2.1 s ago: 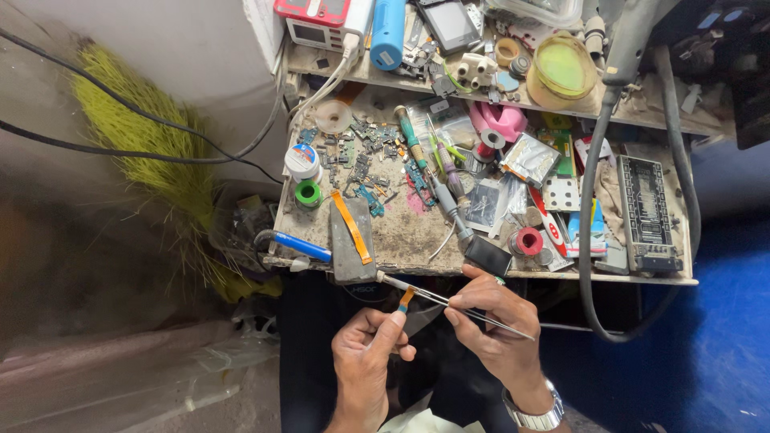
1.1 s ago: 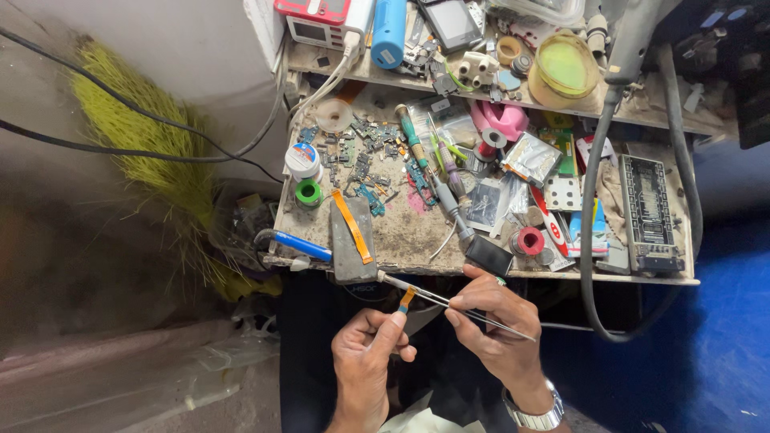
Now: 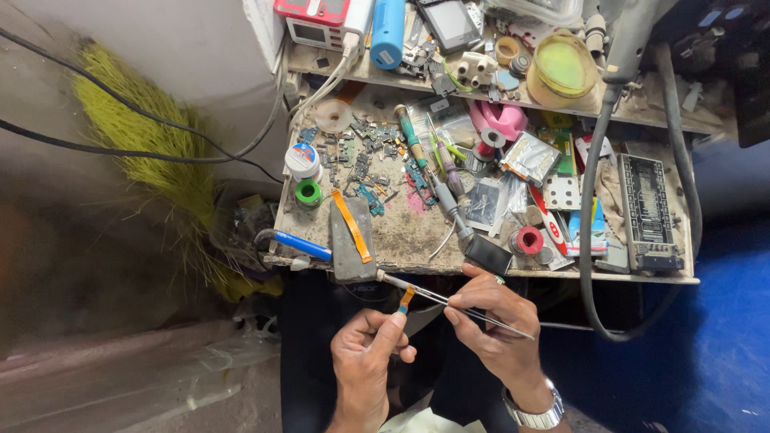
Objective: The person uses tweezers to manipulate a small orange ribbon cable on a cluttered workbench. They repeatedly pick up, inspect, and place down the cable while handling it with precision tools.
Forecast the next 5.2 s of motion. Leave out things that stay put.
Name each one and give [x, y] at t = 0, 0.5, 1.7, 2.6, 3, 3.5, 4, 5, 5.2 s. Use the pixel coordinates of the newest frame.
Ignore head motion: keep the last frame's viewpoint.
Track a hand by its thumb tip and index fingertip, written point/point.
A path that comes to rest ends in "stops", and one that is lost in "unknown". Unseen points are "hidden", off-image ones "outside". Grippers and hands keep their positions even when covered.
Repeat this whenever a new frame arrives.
left hand: [397, 317]/[398, 327] [396, 316]/[398, 327] [397, 315]/[398, 325] [400, 316]/[402, 322] [400, 307]/[412, 307] [404, 306]/[419, 312] stops

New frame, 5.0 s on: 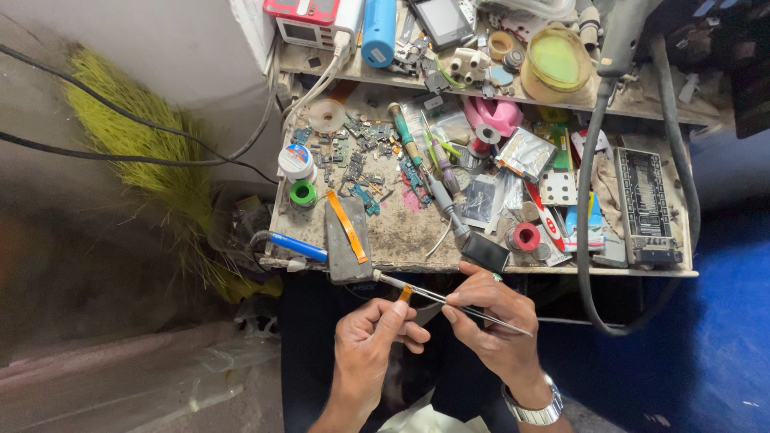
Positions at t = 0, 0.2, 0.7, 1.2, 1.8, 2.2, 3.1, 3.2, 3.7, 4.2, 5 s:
metal tweezers: [474, 312] [474, 311] [474, 312] [474, 312] [475, 311] [474, 311] [474, 311] [475, 311] [488, 297] [495, 292] [494, 290]
orange ribbon cable with connector: [404, 296] [404, 295] [404, 295] [404, 295] [404, 295] [403, 295] [403, 294] [404, 294] [401, 307] [398, 265] [392, 199]
right hand: [444, 309]/[451, 299] [444, 310]/[451, 298] [445, 310]/[450, 298] [445, 309]/[450, 299] [445, 309]/[450, 299] [444, 310]/[450, 299] [445, 310]/[450, 300] [445, 310]/[452, 300] [462, 290]/[471, 282] [470, 284]/[476, 273] [469, 283]/[474, 272]

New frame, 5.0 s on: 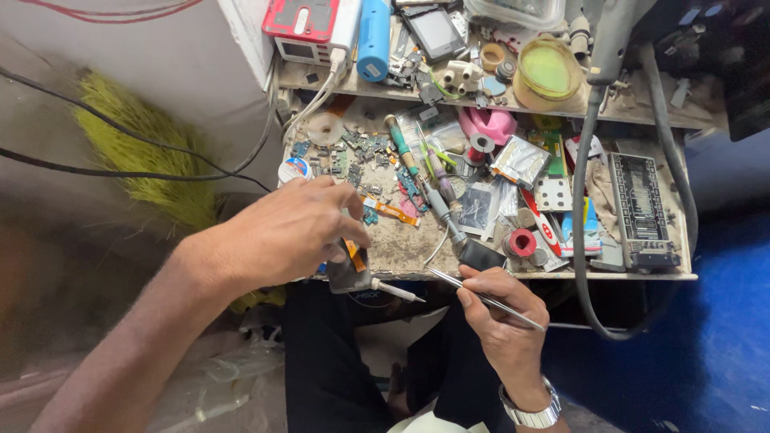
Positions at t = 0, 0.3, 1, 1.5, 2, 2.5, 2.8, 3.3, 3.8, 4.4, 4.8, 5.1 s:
metal tweezers: [486, 298] [487, 298] [487, 299] [493, 297] [441, 269] [409, 245] [408, 244] [390, 264] [387, 266] [380, 258] [376, 254] [374, 248]
plain orange ribbon cable: [354, 254] [352, 253] [361, 225] [340, 242] [319, 257] [319, 255] [296, 235] [285, 238] [283, 238] [286, 237] [290, 235] [290, 232]
left hand: [337, 259]/[372, 246] [344, 259]/[362, 251] [355, 232]/[365, 224] [357, 201]/[365, 189] [313, 263]/[317, 275] [312, 257]/[318, 270] [296, 244]/[303, 232] [320, 240]/[298, 203] [321, 238]/[286, 199] [326, 239]/[282, 192] [328, 238]/[288, 187] [326, 237]/[287, 187]
right hand: [461, 291]/[466, 281] [461, 290]/[467, 281] [460, 291]/[466, 281] [467, 289]/[472, 280] [417, 269]/[418, 257] [382, 251]/[381, 236] [381, 250]/[378, 236] [360, 254]/[363, 244] [357, 256]/[360, 246] [397, 221]/[387, 225] [340, 248]/[336, 230] [340, 244]/[343, 229]

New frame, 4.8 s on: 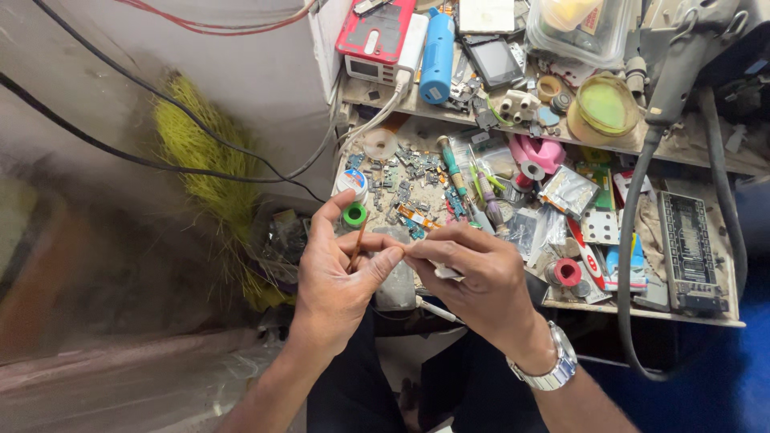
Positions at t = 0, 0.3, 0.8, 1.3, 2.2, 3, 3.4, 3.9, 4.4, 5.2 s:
metal tweezers: [448, 273] [442, 266] [445, 267] [449, 263] [454, 269] hidden hidden [478, 250] [480, 243] [441, 254]
plain orange ribbon cable: [359, 244] [359, 241] [360, 241] [363, 239] [361, 239] [355, 237] [362, 234] [352, 237] [377, 235] [369, 298]
left hand: [395, 251]/[358, 197] [394, 250]/[357, 197] [395, 249]/[355, 197] [402, 249]/[367, 197] [403, 250]/[369, 199] [391, 242]/[361, 191] [412, 245]/[376, 189] [379, 243]/[373, 215] [370, 241]/[398, 243] [383, 259]/[390, 264]
right hand: [410, 263]/[411, 245] [408, 258]/[416, 245] [412, 252]/[420, 243] [415, 251]/[426, 240] [416, 250]/[429, 240] [425, 244]/[435, 238] [426, 247]/[436, 238] [437, 237]/[447, 235] [435, 241]/[441, 238] [405, 250]/[411, 243]

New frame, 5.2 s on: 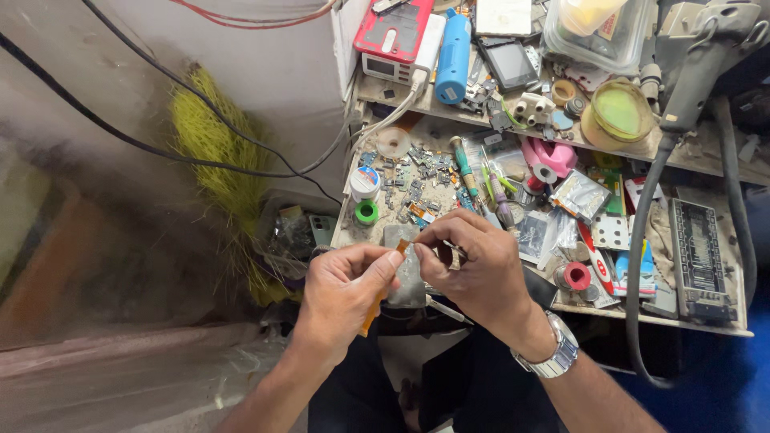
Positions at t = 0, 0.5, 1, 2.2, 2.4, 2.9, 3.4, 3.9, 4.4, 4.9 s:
right hand: [418, 249]/[425, 242] [417, 251]/[423, 240] [419, 252]/[423, 241] [420, 251]/[422, 238] [420, 251]/[422, 240] [420, 249]/[422, 238] [422, 250]/[422, 238] [421, 250]/[423, 236] [421, 251]/[416, 233] [425, 264]/[414, 239]

